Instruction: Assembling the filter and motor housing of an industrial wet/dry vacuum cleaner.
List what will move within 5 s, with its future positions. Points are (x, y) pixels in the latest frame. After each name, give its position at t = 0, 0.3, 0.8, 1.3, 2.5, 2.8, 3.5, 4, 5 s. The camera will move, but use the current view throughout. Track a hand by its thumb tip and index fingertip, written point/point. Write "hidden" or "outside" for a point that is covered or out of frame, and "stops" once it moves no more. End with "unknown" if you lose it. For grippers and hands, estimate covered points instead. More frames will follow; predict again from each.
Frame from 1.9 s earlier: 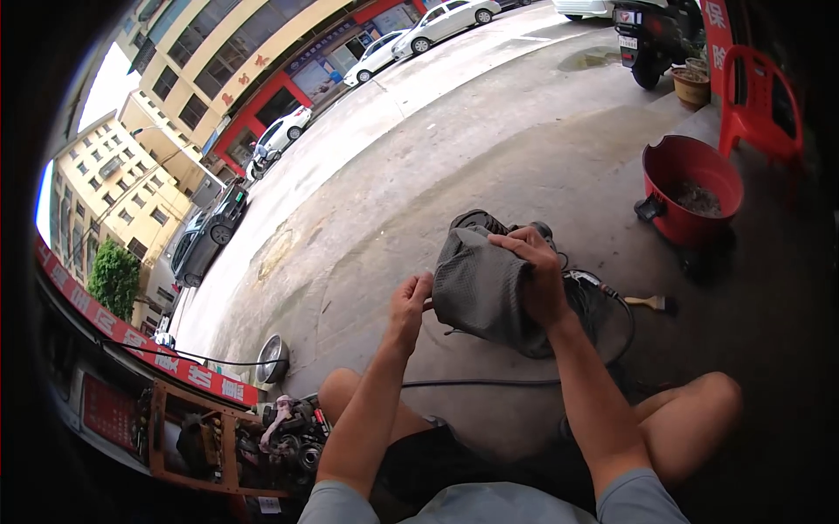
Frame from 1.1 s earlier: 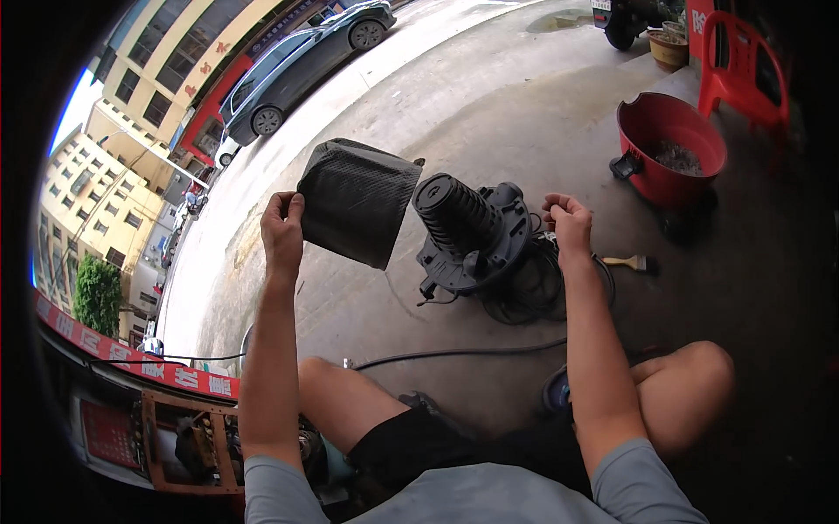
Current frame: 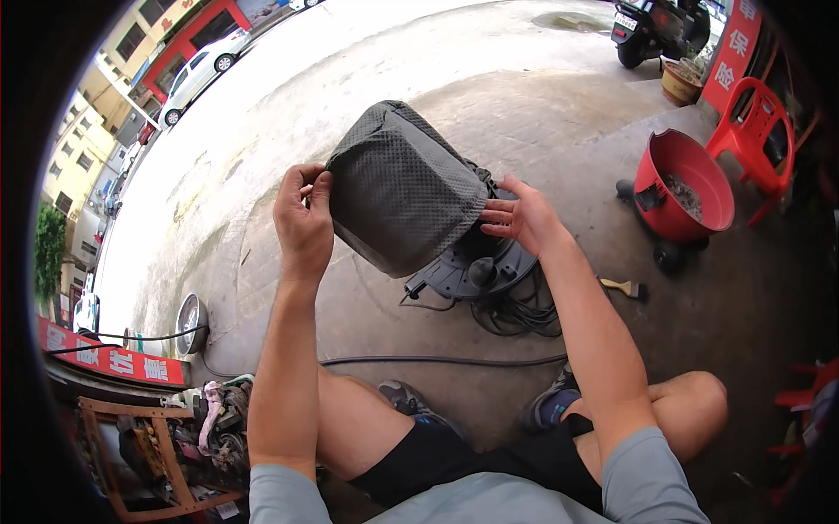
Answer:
grey cloth filter bag: (400, 187) (402, 150) (437, 150) (443, 193) (454, 195) (454, 195) (450, 196) (449, 198) (490, 196)
left hand: (325, 173)/(325, 175) (322, 145)/(320, 142) (388, 156)/(391, 144) (385, 190)/(383, 178) (387, 186)/(388, 184) (385, 182)/(387, 181) (377, 187)/(388, 189) (410, 198)/(416, 197) (439, 210)/(445, 215)
right hand: (503, 177)/(488, 189) (484, 143)/(480, 132) (512, 160)/(505, 144) (518, 204)/(517, 188) (520, 203)/(518, 207) (510, 203)/(512, 212) (515, 211)/(513, 216) (526, 203)/(523, 202) unknown

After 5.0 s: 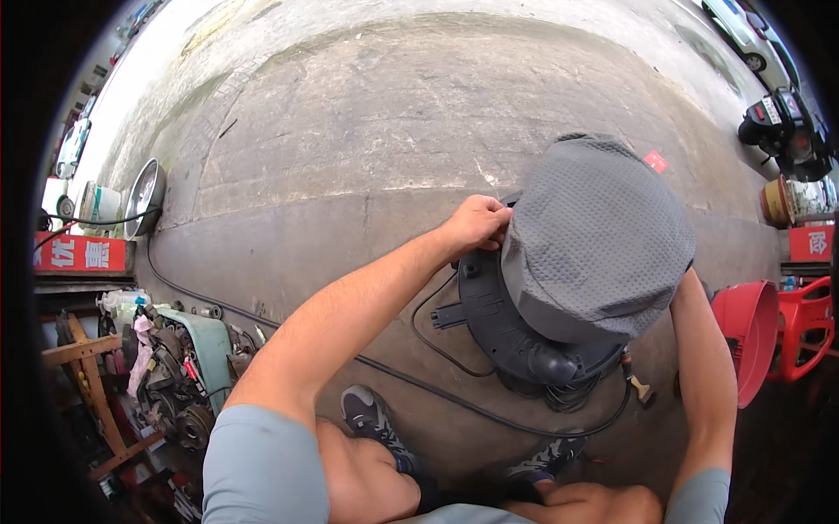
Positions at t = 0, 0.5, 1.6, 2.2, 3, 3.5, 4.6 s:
grey cloth filter bag: (596, 240) (621, 251) (621, 242) (616, 242) (600, 235) (543, 215) (554, 217)
left hand: (521, 212)/(522, 219) (534, 232)/(532, 241) (532, 216)/(528, 231) (528, 223)/(526, 236) (508, 262)/(515, 251) (493, 261)/(483, 256) (464, 263)/(472, 265)

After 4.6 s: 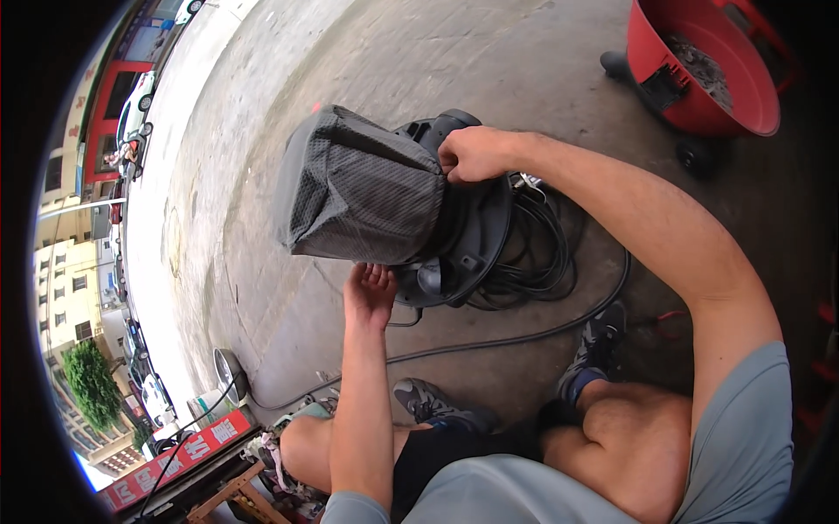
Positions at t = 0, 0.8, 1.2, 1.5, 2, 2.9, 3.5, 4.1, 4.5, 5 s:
grey cloth filter bag: (359, 187) (361, 190) (363, 191) (366, 189) (365, 187) (365, 191) (366, 191) (370, 196) (365, 193) (375, 196)
left hand: (359, 261)/(369, 256) (358, 254)/(370, 251) (361, 257)/(371, 252) (364, 255)/(374, 251) (370, 260)/(379, 258) (372, 263)/(381, 260) (377, 270)/(384, 264) (392, 269)/(396, 267) (393, 272)/(398, 267) (399, 264)/(406, 266)
right hand: (455, 182)/(453, 175) (459, 178)/(458, 178) (434, 155)/(439, 162) (441, 154)/(446, 163) (459, 186)/(465, 187) (457, 185)/(465, 187) (454, 175)/(461, 180) (459, 184)/(465, 188) (459, 189)/(464, 191) (468, 195)/(472, 203)

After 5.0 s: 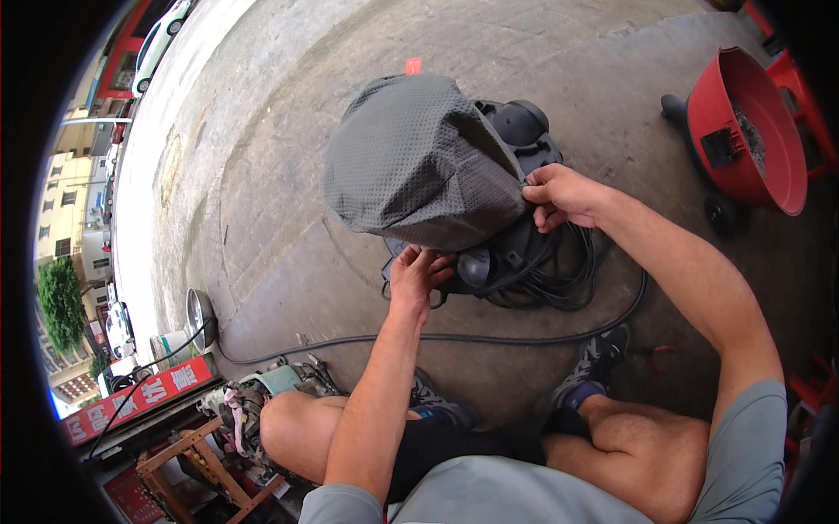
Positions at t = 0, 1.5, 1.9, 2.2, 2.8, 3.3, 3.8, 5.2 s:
left hand: (428, 241)/(434, 243) (408, 233)/(400, 218) (404, 242)/(399, 237) (416, 255)/(408, 250) (548, 224)/(541, 218) (550, 220)/(563, 215) (526, 199)/(544, 191) (518, 191)/(534, 179)
right hand: (521, 189)/(522, 198) (520, 192)/(517, 170) (532, 199)/(529, 186) (543, 200)/(538, 188) (560, 224)/(561, 216) (565, 229)/(572, 223) (569, 226)/(576, 220) (578, 202)/(575, 197)

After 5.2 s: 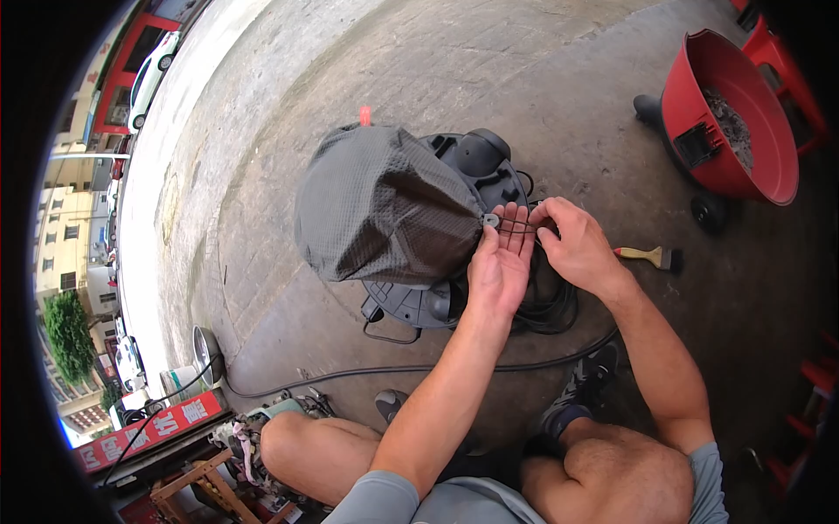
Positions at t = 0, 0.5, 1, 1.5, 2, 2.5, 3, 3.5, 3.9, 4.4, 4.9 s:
left hand: (484, 222)/(500, 208) (486, 224)/(504, 209) (482, 222)/(497, 207) (496, 248)/(496, 232) (475, 225)/(489, 207) (473, 219)/(482, 204) (470, 220)/(478, 204) (472, 218)/(480, 203) (470, 220)/(478, 202) (471, 219)/(478, 202) (466, 222)/(471, 201)
right hand: (542, 228)/(540, 222) (503, 217)/(505, 212) (506, 217)/(508, 210) (503, 213)/(509, 211) (500, 213)/(505, 211) (515, 211)/(517, 210) (512, 212)/(513, 204) (528, 218)/(527, 201) (560, 215)/(553, 200) (538, 215)/(537, 203) (526, 207)/(526, 200)

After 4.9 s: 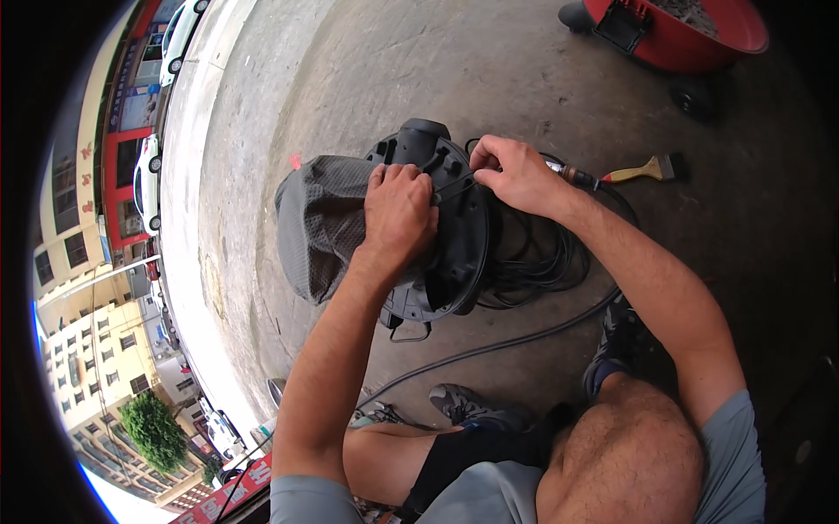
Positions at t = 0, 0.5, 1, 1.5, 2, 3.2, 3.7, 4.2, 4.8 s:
left hand: (430, 210)/(425, 190) (425, 203)/(425, 183) (432, 205)/(430, 186) (434, 204)/(435, 187) (436, 204)/(438, 184) (431, 202)/(431, 175) (434, 206)/(433, 177) (429, 202)/(425, 171) (430, 207)/(434, 178)
right hand: (479, 173)/(479, 165) (480, 173)/(480, 167) (481, 168)/(481, 164) (480, 167)/(479, 164) (477, 163)/(476, 161) (457, 193)/(458, 188) (468, 180)/(474, 176) (449, 180)/(449, 186) (467, 163)/(471, 175)

